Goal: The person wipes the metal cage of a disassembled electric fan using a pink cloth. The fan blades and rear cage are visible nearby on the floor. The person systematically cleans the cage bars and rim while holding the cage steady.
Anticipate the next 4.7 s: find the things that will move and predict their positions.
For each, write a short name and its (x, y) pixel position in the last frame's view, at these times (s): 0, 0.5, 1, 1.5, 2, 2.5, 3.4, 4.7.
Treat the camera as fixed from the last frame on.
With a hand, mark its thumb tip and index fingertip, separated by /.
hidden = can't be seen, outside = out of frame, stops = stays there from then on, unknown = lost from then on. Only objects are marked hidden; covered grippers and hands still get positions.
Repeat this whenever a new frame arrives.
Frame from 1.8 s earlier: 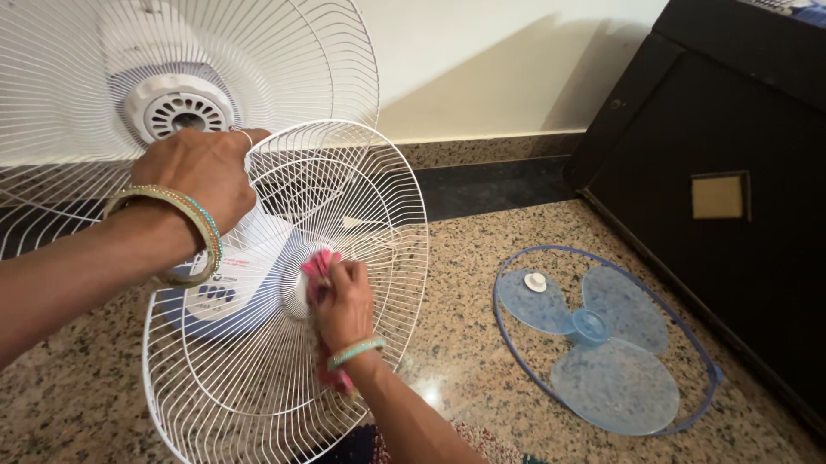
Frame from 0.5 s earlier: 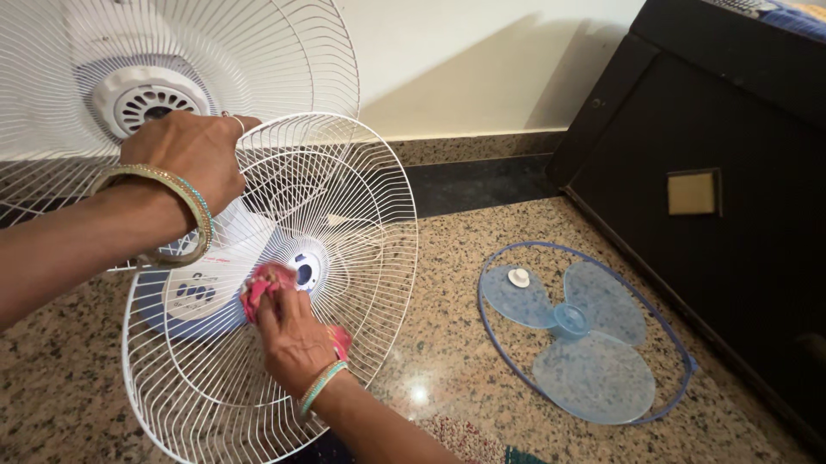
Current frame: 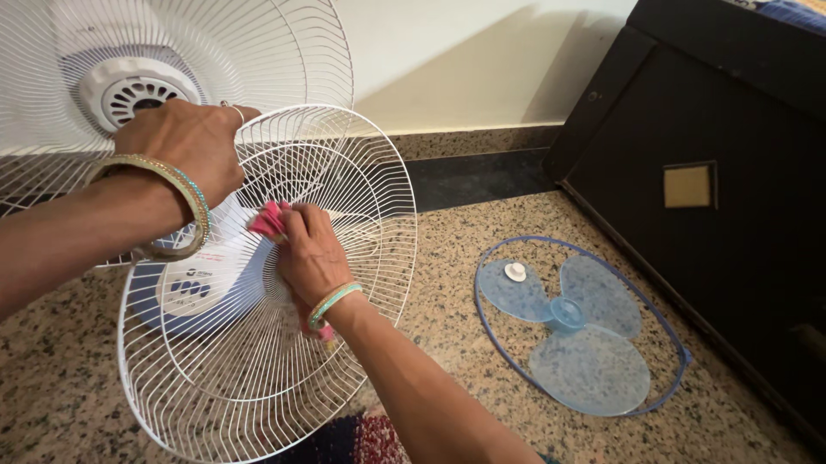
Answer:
white wire front fan cage: (274, 273) (281, 276) (276, 271) (275, 273) (278, 273) (275, 276) (275, 273) (280, 251)
pink cloth: (277, 238) (327, 286) (286, 304) (278, 194) (314, 195) (281, 249) (287, 215) (193, 283)
left hand: (222, 158)/(252, 113) (230, 152)/(259, 108) (228, 149)/(256, 106) (249, 148)/(258, 112) (227, 156)/(252, 110) (214, 160)/(241, 113) (217, 159)/(239, 113) (213, 143)/(244, 99)
right hand: (287, 242)/(280, 211) (327, 280)/(335, 277) (269, 301)/(285, 294) (285, 151)/(297, 150) (306, 185)/(318, 166) (299, 221)/(293, 209) (273, 226)/(275, 226) (196, 314)/(185, 298)

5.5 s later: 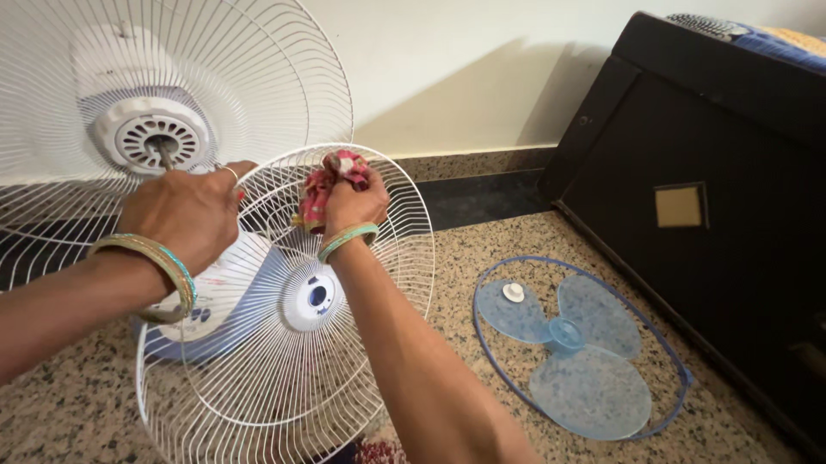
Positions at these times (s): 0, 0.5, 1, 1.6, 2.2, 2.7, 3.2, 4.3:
white wire front fan cage: (292, 304) (288, 297) (276, 300) (283, 300) (315, 274) (309, 299) (322, 293) (324, 289)
pink cloth: (329, 187) (222, 267) (232, 157) (349, 172) (294, 170) (323, 172) (323, 169) (302, 136)
left hand: (237, 192)/(247, 171) (234, 180)/(233, 176) (210, 215)/(200, 211) (223, 206)/(232, 197) (291, 186)/(257, 187) (306, 187)/(292, 170) (279, 195)/(285, 174) (281, 191)/(278, 176)
right hand: (341, 184)/(351, 167) (234, 279)/(219, 255) (250, 186)/(235, 142) (370, 173)/(367, 142) (309, 165)/(277, 120) (352, 166)/(342, 136) (324, 204)/(310, 158) (298, 166)/(283, 145)

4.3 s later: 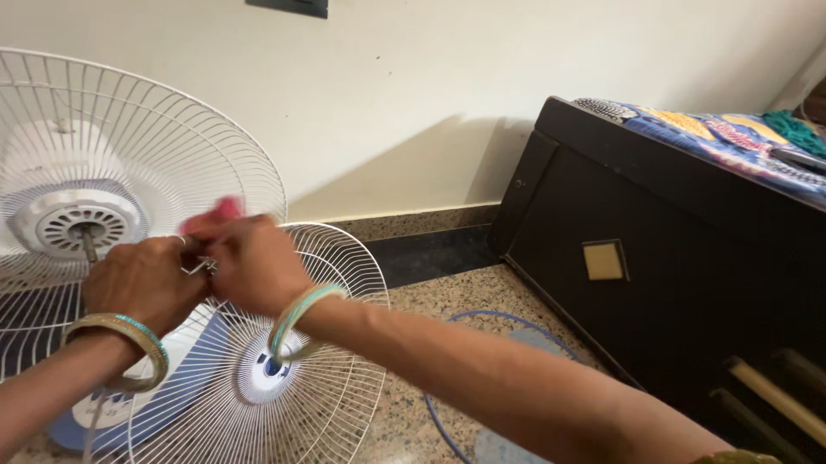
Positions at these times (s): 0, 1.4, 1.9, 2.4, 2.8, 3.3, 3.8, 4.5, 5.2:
white wire front fan cage: (245, 363) (254, 363) (261, 362) (252, 356) (256, 359) (246, 353) (236, 355) (230, 369) (233, 376)
pink cloth: (217, 224) (262, 267) (281, 255) (249, 262) (261, 259) (267, 232) (241, 242) (227, 243) (304, 232)
left hand: (202, 271)/(202, 255) (215, 271)/(217, 250) (221, 268)/(229, 247) (215, 271)/(213, 244) (226, 270)/(228, 248) (212, 256)/(220, 227) (214, 247)/(209, 232) (194, 257)/(210, 223) (212, 264)/(228, 236)
right hand: (212, 252)/(199, 233) (265, 255)/(254, 225) (286, 240)/(291, 224) (261, 254)/(242, 219) (291, 252)/(278, 215) (293, 225)/(280, 201) (272, 237)/(248, 203) (243, 240)/(220, 210) (327, 229)/(323, 204)

